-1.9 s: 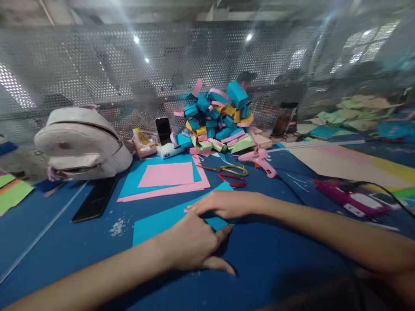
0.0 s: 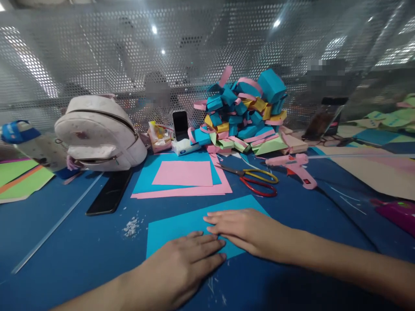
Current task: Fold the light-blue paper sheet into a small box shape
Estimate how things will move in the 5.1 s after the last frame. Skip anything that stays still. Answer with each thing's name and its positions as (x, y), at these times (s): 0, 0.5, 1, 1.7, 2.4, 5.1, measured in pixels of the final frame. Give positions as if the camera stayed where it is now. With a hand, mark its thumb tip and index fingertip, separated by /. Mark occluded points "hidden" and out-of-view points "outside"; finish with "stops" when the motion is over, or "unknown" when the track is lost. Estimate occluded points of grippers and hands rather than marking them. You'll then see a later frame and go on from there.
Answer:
light-blue paper sheet: (204, 229) (201, 231) (202, 229) (239, 258) (235, 245) (228, 245)
right hand: (223, 239)/(208, 235) (223, 240)/(201, 230) (220, 210)/(209, 201) (220, 212)/(221, 213) (225, 220)/(225, 221) unknown

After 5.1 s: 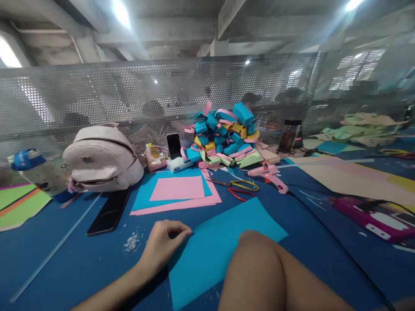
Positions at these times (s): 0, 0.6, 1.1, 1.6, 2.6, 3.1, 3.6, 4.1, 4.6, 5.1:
light-blue paper sheet: (219, 246) (220, 245) (219, 245) (206, 219) (211, 234) (205, 234) (207, 240) (206, 239) (207, 236) (210, 235)
left hand: (190, 229)/(192, 237) (190, 228)/(192, 235) (190, 227)/(194, 230) (180, 220)/(187, 220) (188, 272)/(191, 267) (204, 281)/(207, 259) (199, 275)/(205, 261) (199, 278)/(206, 260) (197, 279)/(209, 259) (195, 274)/(209, 258)

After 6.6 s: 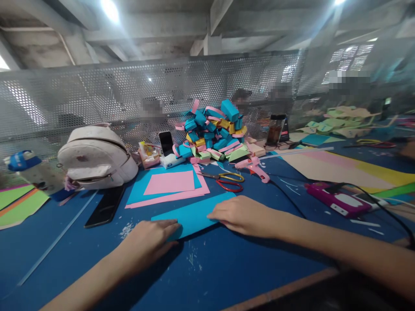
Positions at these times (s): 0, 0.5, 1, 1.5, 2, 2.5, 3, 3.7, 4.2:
light-blue paper sheet: (195, 216) (191, 218) (187, 218) (183, 227) (187, 238) (189, 209) (184, 209) (188, 231) (195, 241)
left hand: (176, 240)/(183, 230) (174, 244)/(181, 230) (170, 249)/(178, 228) (155, 223)/(175, 219) (157, 193)/(160, 186) (151, 201)/(145, 206) (159, 200)/(163, 198) (182, 201)/(175, 203) (173, 217)/(187, 198)

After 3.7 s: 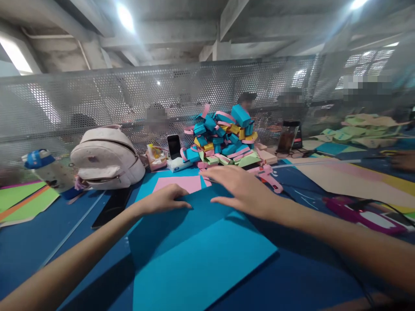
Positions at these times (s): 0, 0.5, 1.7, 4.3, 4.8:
light-blue paper sheet: (198, 242) (203, 251) (203, 233) (199, 238) (201, 240)
left hand: (192, 208)/(184, 209) (180, 223)/(196, 204) (189, 251)/(195, 215) unknown
right hand: (212, 197)/(203, 175) (220, 209)/(201, 205) (211, 231)/(196, 220) (210, 231)/(197, 221) (210, 234)/(196, 224)

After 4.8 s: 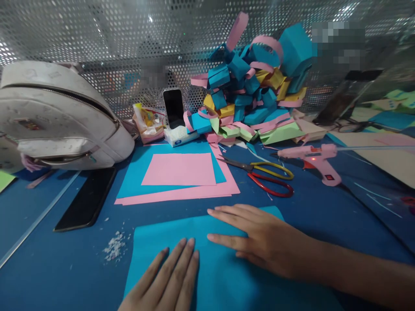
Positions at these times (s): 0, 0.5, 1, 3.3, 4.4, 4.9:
light-blue paper sheet: (219, 268) (220, 265) (221, 266) (226, 273) (221, 269) (217, 272)
left hand: outside/(203, 259) (207, 309)/(212, 261) outside/(213, 261) unknown

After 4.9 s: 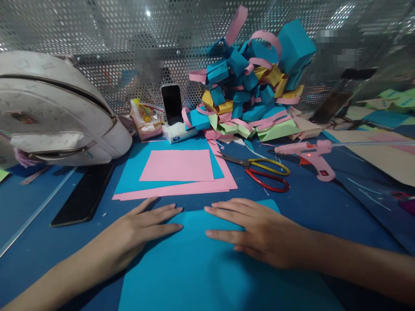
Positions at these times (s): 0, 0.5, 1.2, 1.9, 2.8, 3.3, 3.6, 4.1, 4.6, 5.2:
light-blue paper sheet: (214, 263) (215, 265) (217, 266) (219, 264) (216, 273) (216, 287) (215, 291) (218, 290) (215, 277) (221, 277)
left hand: (153, 228)/(183, 226) (157, 233)/(185, 232) (189, 286)/(205, 252) outside/(212, 256) (196, 310)/(214, 265) outside/(212, 272) outside/(211, 273) outside/(212, 273) outside/(215, 268) (173, 258)/(193, 234)
right hand: (233, 247)/(208, 234) (233, 247)/(208, 235) (233, 249)/(208, 236) (233, 248)/(208, 237) (197, 235)/(182, 225) (161, 238)/(149, 230) (142, 240)/(131, 233) (178, 231)/(163, 220) (247, 217)/(228, 207) (273, 208)/(265, 206)

